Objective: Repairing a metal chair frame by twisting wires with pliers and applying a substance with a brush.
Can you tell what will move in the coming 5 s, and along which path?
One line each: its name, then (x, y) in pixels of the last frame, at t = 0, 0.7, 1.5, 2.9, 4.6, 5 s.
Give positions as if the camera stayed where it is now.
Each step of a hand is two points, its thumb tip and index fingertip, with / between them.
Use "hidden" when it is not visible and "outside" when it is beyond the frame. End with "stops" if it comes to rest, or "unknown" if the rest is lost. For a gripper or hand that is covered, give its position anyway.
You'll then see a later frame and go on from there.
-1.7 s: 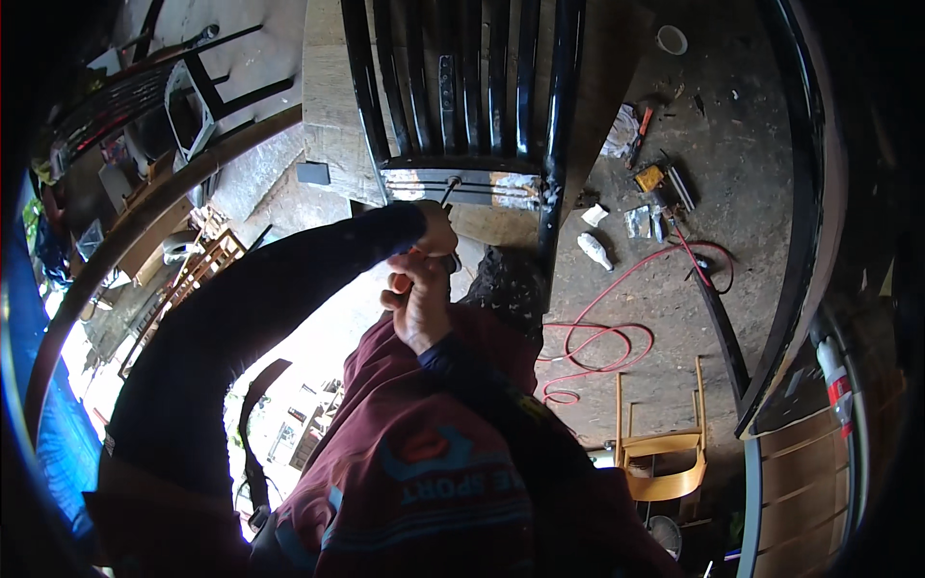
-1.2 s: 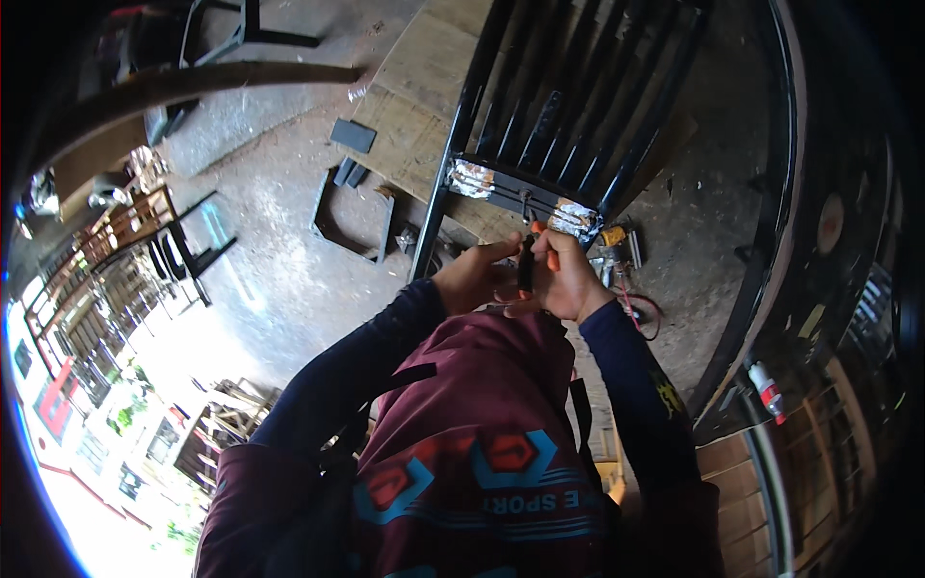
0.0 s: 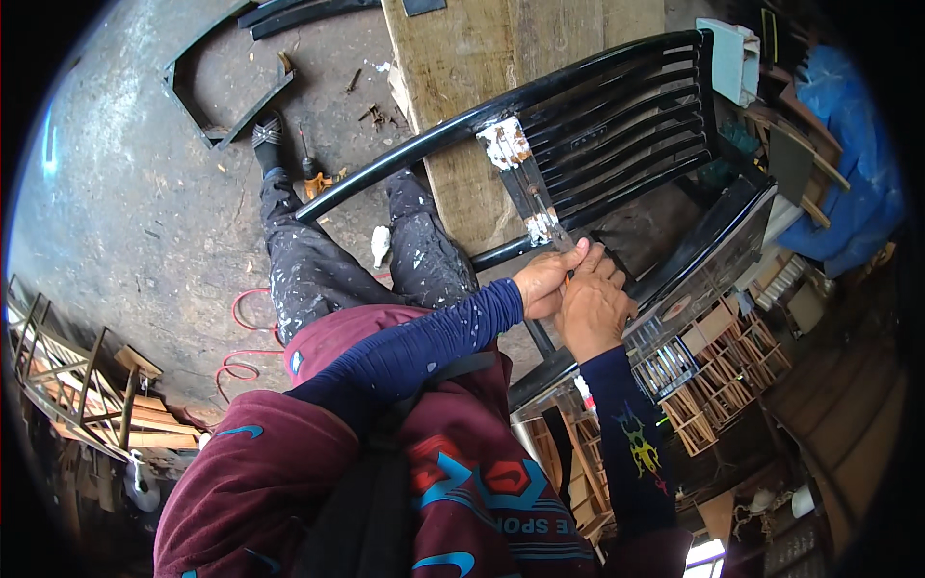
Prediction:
orange-handled pliers: (568, 246) (570, 243) (568, 243) hidden (617, 258) (568, 232)
left hand: (584, 238)/(603, 257) (584, 233)/(607, 252) (581, 237)/(597, 256) (573, 262)/(575, 271) (586, 235)/(616, 244) (581, 227)/(612, 240)
right hand: (571, 294)/(603, 246) (575, 285)/(606, 238) (570, 277)/(593, 254) (551, 282)/(550, 271) (590, 257)/(612, 234) (591, 252)/(608, 230)

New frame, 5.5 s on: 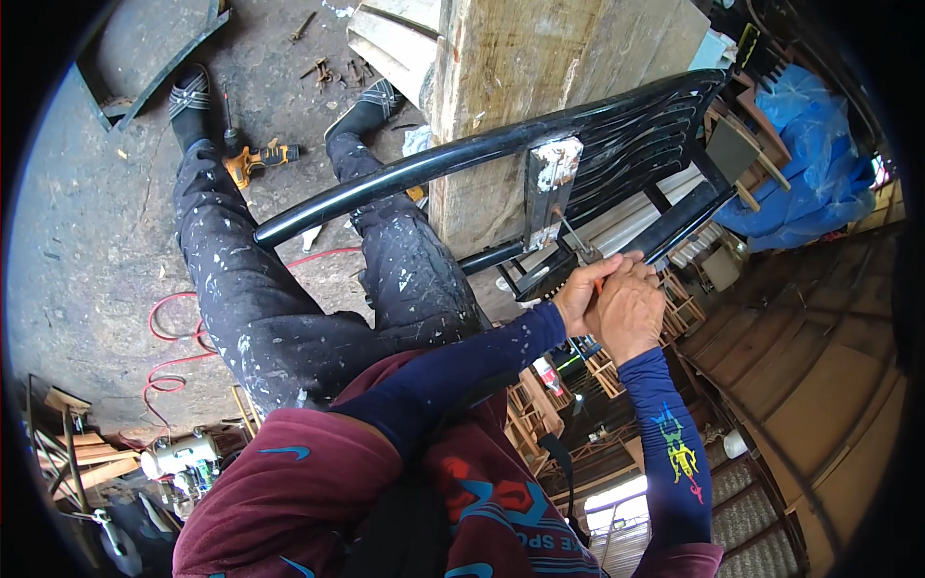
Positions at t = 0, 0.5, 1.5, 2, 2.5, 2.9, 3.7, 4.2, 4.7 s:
orange-handled pliers: (590, 259) (587, 248) hidden hidden (525, 225) (531, 304) (581, 270) (574, 268) (572, 269)
metal hex key: (567, 227) (560, 220) (526, 219) (552, 226) (562, 226) (570, 253) (573, 250) (568, 238) (564, 234)
left hand: (616, 246)/(644, 261) (618, 242)/(628, 267) (500, 267)/(487, 258) (472, 270)/(449, 258) (502, 257)/(488, 229) (569, 293)/(516, 274) (611, 287)/(616, 285) (595, 279)/(601, 295) (599, 286)/(607, 286)
right hand: (613, 282)/(631, 268) (600, 293)/(612, 280) (548, 297)/(559, 310) (533, 297)/(536, 306) (540, 259)/(544, 256) (523, 334)/(511, 317) (567, 282)/(601, 266) (561, 287)/(580, 287) (562, 300)/(575, 285)

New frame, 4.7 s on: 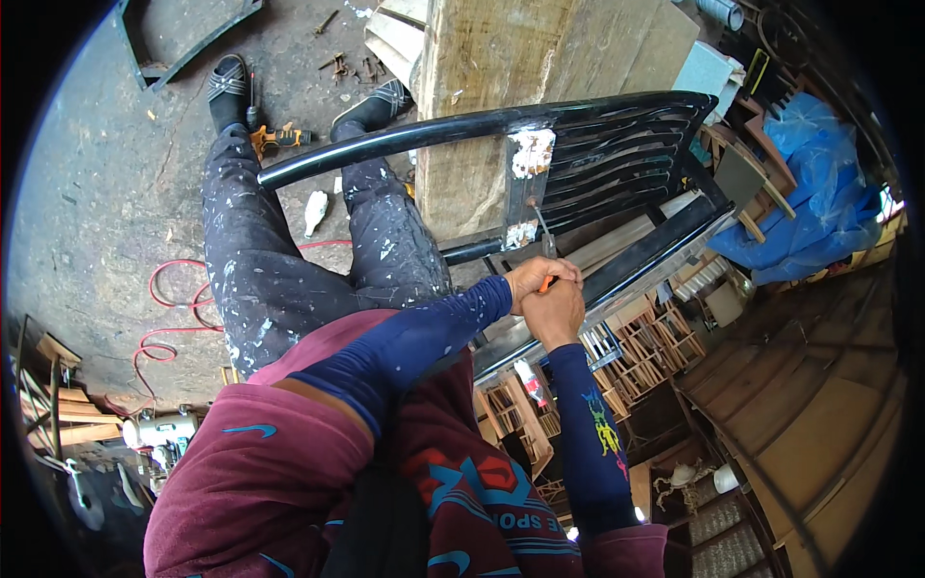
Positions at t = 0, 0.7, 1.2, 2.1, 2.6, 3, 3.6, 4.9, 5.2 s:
orange-handled pliers: (549, 257) (486, 274) (497, 203) (574, 274) (570, 246) (578, 248) (575, 251) (498, 226) (505, 216)
metal hex key: (541, 218) (484, 181) (478, 165) (537, 221) (549, 221) (556, 223) (555, 230) (480, 168) (502, 158)
left hand: (574, 275)/(584, 278) (471, 241)/(462, 236) (473, 209)/(454, 188) (566, 279)/(589, 269) (588, 253)/(624, 254) (593, 254)/(632, 243) (611, 250)/(622, 264) (455, 223)/(434, 211) (486, 231)/(468, 210)
right hand: (537, 287)/(552, 276) (504, 248)/(515, 269) (535, 217)/(538, 221) (551, 302)/(595, 270) (575, 290)/(613, 256) (600, 289)/(625, 234) (587, 292)/(598, 289) (537, 280)/(535, 286) (522, 275)/(522, 270)

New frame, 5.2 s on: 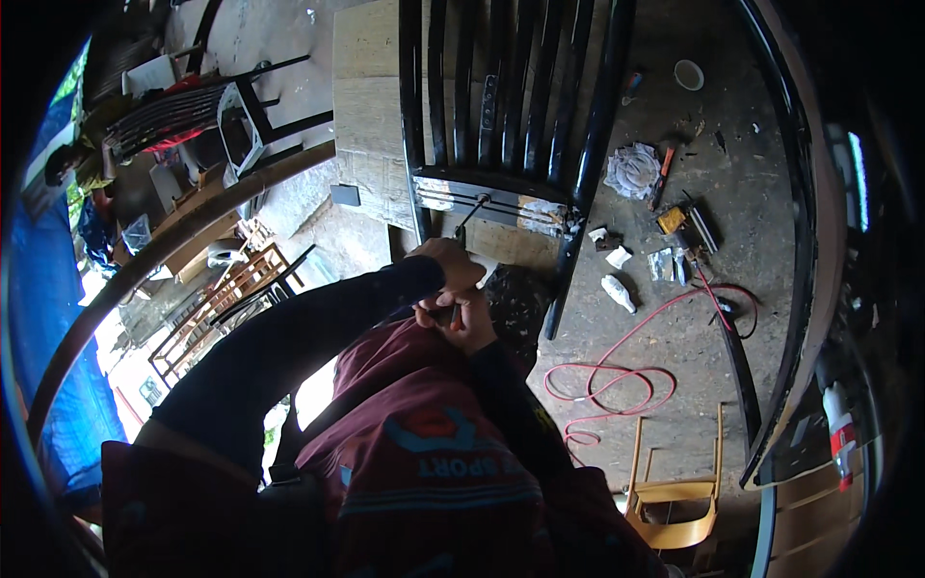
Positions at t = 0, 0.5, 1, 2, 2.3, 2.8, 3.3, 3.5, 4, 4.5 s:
orange-handled pliers: (454, 260) (453, 245) (492, 283) (496, 244) stops
metal hex key: (473, 211) (471, 205) (505, 200) (495, 206) (583, 264) (538, 273) (531, 277) (529, 269) (540, 269) (502, 171)
black slatted chair back frame: (506, 116) (506, 116) (535, 82) (524, 80) (528, 98) (523, 107) (521, 104) (522, 104) (536, 126) (499, 138)
left hand: (480, 271)/(451, 274) (470, 260)/(435, 268) (441, 242)/(433, 233) (450, 235)/(435, 219) (491, 202)/(487, 160) (494, 205)/(499, 168) (495, 207)/(503, 169) (496, 204)/(501, 169) (446, 150)/(413, 112) (408, 119)/(407, 96)
right hand: (439, 299)/(436, 296) (434, 287)/(424, 273) (498, 302)/(504, 278) (499, 202)/(511, 212) (577, 261)/(579, 264) (541, 287)/(544, 283) (535, 289)/(537, 284) (533, 282)/(535, 276) (547, 282)/(547, 271) (502, 188)/(507, 177)

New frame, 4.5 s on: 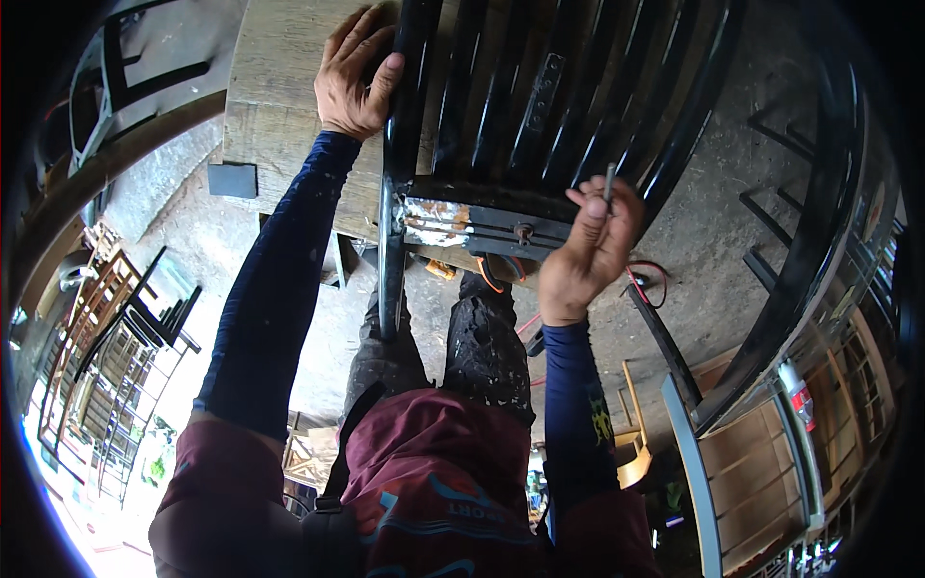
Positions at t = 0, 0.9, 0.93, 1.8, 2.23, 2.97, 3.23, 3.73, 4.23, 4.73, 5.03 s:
metal hex key: (608, 188) (625, 172) (606, 189) (551, 250) (552, 250) (530, 314) (537, 280) (566, 248) (571, 246) stops
black slatted chair back frame: (546, 123) (566, 122) (563, 122) (559, 131) stops
left hand: (442, 57)/(429, 22) (439, 48)/(421, 19) (440, 48)/(420, 19) (389, 74)/(374, 41) (438, 319)/(443, 306) (515, 323)/(524, 297) (528, 301)/(530, 283) (577, 291)/(585, 285) (586, 286)/(596, 279) (594, 276)/(609, 278) (584, 319)/(594, 307)
right hand: (609, 213)/(607, 196) (623, 206)/(624, 189) (616, 214)/(616, 198) (571, 265)/(574, 255) (586, 278)/(572, 261) (535, 314)/(539, 298) (525, 289)/(529, 269) (563, 266)/(566, 259) (573, 267)/(574, 265) (573, 253)/(582, 248) (579, 245)/(587, 244)

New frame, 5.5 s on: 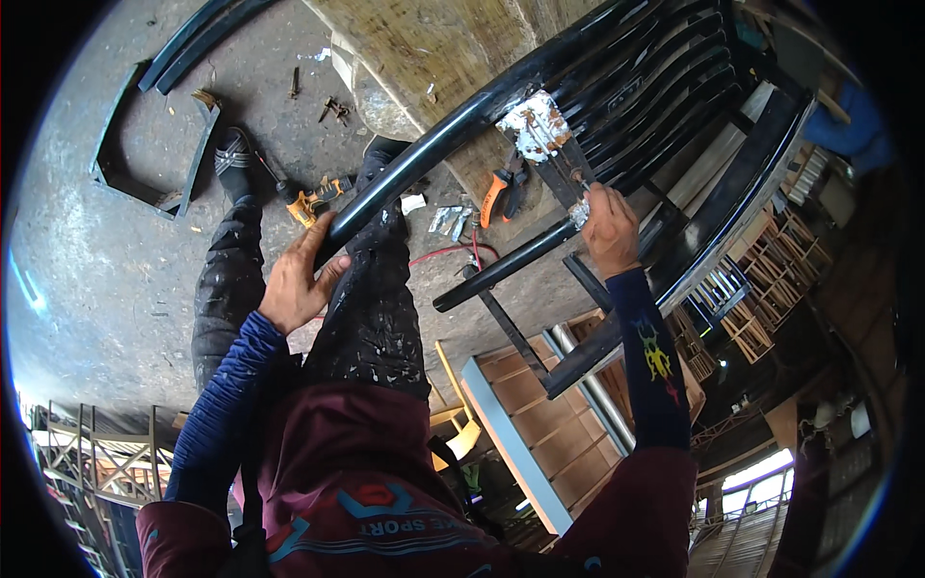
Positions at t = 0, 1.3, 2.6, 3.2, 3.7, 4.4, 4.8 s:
orange-handled pliers: (503, 191) (503, 191) (503, 191) (503, 191) (465, 178) (513, 238) (542, 222)
metal hex key: (584, 185) hidden (574, 193) (577, 191) (574, 193) (571, 199) (573, 202)
black slatted chair back frame: (607, 118) (616, 107) (579, 105) (598, 112) stops
left hand: (349, 258)/(328, 214) (337, 246)/(332, 231) (321, 249)/(313, 238) (478, 267)/(502, 237) (570, 242)/(598, 226) (568, 207)/(555, 184) (566, 217)/(552, 206)
right hand: (592, 196)/(591, 191) (583, 185)/(565, 187) (576, 222)/(580, 196) (582, 198)/(588, 191) (459, 202)/(474, 181) (526, 256)/(525, 250) (558, 253)/(551, 233)

